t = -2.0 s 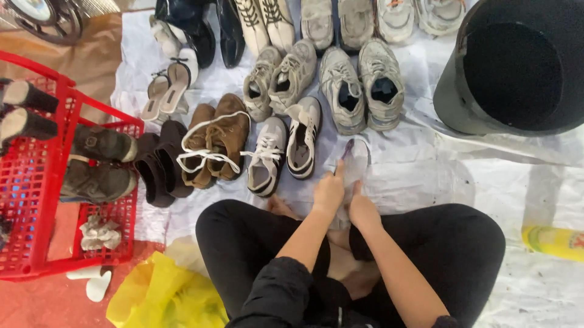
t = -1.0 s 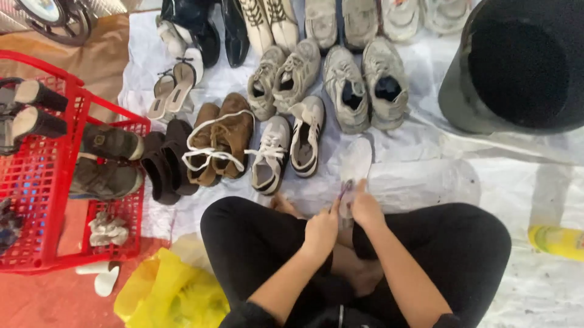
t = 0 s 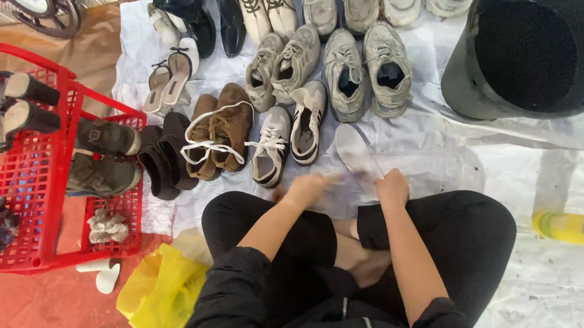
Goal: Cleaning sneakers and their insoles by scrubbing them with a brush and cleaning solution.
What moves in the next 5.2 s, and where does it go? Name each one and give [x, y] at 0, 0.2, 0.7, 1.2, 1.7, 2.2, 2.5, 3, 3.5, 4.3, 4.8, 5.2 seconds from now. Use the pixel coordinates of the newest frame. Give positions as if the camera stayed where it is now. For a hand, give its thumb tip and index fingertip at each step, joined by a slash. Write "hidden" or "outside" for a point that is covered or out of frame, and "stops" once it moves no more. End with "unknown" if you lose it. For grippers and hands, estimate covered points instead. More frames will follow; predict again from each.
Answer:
purple toothbrush: [341, 177] [342, 182] [335, 179] [341, 177] [339, 168] [360, 171] [344, 168] [358, 166] [370, 171] [333, 161] [365, 177] [362, 185]
left hand: [321, 186]/[337, 176] [315, 184]/[335, 177] [310, 187]/[328, 177] [320, 182]/[333, 173] [313, 171]/[334, 168] [333, 174]/[358, 171] [317, 171]/[344, 168] [333, 174]/[354, 163] [342, 178]/[361, 170] [326, 185]/[336, 171] [350, 199]/[357, 180] [340, 206]/[350, 186]
right hand: [374, 182]/[386, 182] [375, 183]/[386, 183] [376, 181]/[387, 182] [390, 162]/[391, 157] [399, 169]/[406, 175] stops

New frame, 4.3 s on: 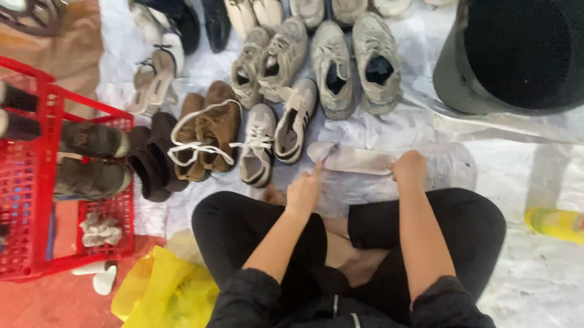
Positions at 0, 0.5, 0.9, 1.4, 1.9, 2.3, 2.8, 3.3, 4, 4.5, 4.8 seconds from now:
purple toothbrush: [325, 159] [357, 175] [354, 183] [346, 180] [506, 65] [487, 57] [329, 165] [334, 169] [321, 159] [344, 170] [359, 174]
white shoe insole: [354, 159] [354, 162] [355, 163] [354, 161] [331, 158] [329, 158] [360, 155] [353, 159] [352, 152] stops
left hand: [318, 183]/[327, 169] [342, 197]/[350, 178] [332, 204]/[342, 184] [333, 195]/[342, 178] [483, 67]/[485, 66] [462, 68]/[458, 69] [325, 186]/[325, 174] [335, 199]/[338, 180] [315, 188]/[320, 164] [332, 185]/[343, 173] [337, 182]/[341, 178]
right hand: [392, 166]/[399, 170] [391, 167]/[398, 169] [392, 167]/[399, 170] [394, 165]/[400, 167] [385, 161]/[387, 167] [391, 155]/[390, 153] [393, 160]/[404, 149] [377, 170]/[390, 170] [376, 173]/[385, 179] stops

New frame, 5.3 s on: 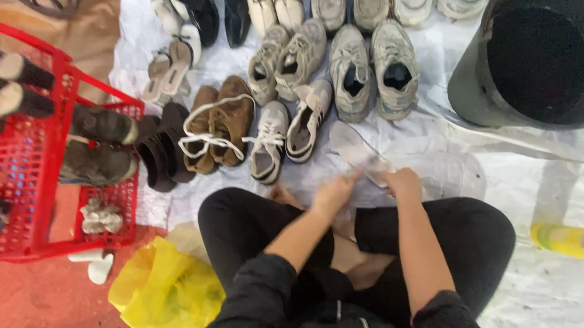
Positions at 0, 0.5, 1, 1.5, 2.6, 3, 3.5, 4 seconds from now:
purple toothbrush: [360, 171] [344, 163] [359, 172] [342, 163] [327, 144] [350, 159] [321, 167] [343, 170]
left hand: [338, 184]/[349, 166] [339, 174]/[342, 167] [344, 188]/[355, 175] [339, 180]/[341, 172] [327, 168]/[331, 151] [332, 175]/[339, 162] [333, 185]/[322, 167] [352, 195]/[346, 200]
right hand: [381, 177]/[392, 189] [379, 176]/[390, 189] [385, 177]/[388, 189] [384, 178]/[391, 191] [382, 177]/[389, 188] [383, 176]/[390, 186] [377, 177]/[378, 190] [378, 175]/[378, 181]

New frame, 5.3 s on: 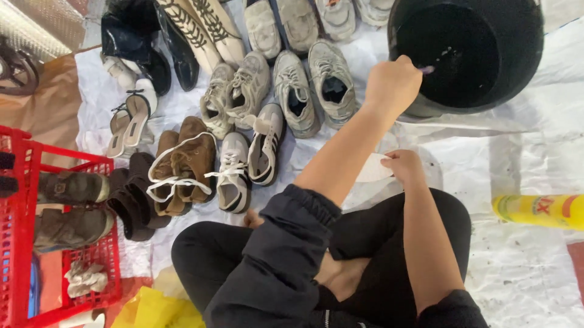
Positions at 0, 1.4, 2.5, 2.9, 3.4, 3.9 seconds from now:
purple toothbrush: [420, 71] [311, 168] [310, 179] [296, 169] [326, 184] [331, 181]
white shoe insole: [370, 168] [342, 168] [339, 171] stops
left hand: [399, 81]/[405, 88] [302, 187]/[305, 170] [301, 203]/[307, 182] [292, 196]/[293, 174] [308, 196]/[314, 182] [312, 194]/[319, 179]
right hand: [383, 161]/[382, 162] [335, 177]/[326, 168] [332, 177]/[324, 168] [343, 180]/[338, 171] [349, 186]/[340, 175] [353, 188]/[341, 171]

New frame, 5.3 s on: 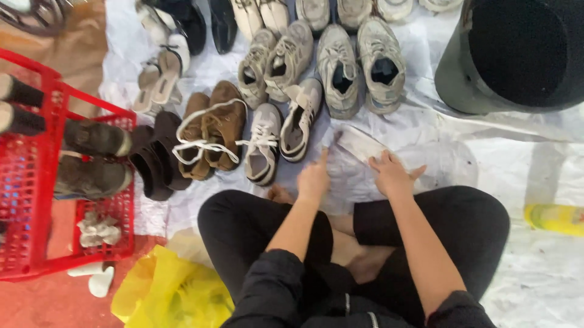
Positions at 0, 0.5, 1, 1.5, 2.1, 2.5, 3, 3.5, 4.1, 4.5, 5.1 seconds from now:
purple toothbrush: [330, 146] [332, 148] [333, 137] [330, 145] [337, 150] [339, 144] [342, 144] [335, 144] [350, 150] [333, 153] [334, 148]
left hand: [325, 174]/[332, 155] [323, 175]/[328, 153] [321, 164]/[326, 144] [320, 169]/[326, 149] [326, 173]/[333, 153] [332, 170]/[338, 153] [336, 169]/[342, 155] [332, 167]/[336, 154] [337, 170]/[346, 153] [330, 178]/[336, 162] [324, 173]/[330, 155]
right hand: [384, 172]/[369, 155] [361, 153]/[359, 146] [346, 149]/[350, 137] [347, 148]/[350, 134] [348, 146]/[350, 135] [360, 174]/[362, 160] [363, 177]/[362, 162] [363, 173]/[361, 161] [370, 175]/[368, 169] [373, 179]/[374, 167] [383, 166]/[383, 160]

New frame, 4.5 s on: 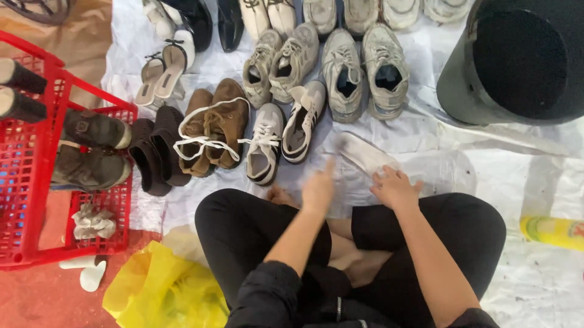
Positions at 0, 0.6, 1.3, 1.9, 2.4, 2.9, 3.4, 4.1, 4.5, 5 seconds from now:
purple toothbrush: [334, 157] [335, 151] [346, 160] [355, 178] [338, 154] [325, 157] [315, 155] [338, 154] [361, 182] [320, 148]
white shoe insole: [372, 159] [372, 157] [360, 162] [358, 164] [352, 158] [348, 154] stops
left hand: [330, 182]/[336, 165] [324, 176]/[331, 158] [330, 181]/[342, 161] [345, 193]/[360, 178] [326, 175]/[333, 156] [318, 185]/[327, 171] [307, 179]/[318, 161] [329, 180]/[340, 162] [336, 190]/[349, 178] [313, 169]/[317, 152]
right hand: [372, 184]/[374, 173] [383, 172]/[383, 166] [386, 178]/[394, 181] [386, 177]/[394, 180] [376, 183]/[386, 176] [374, 177]/[389, 181] [375, 176]/[388, 177] [375, 177]/[389, 183] stops

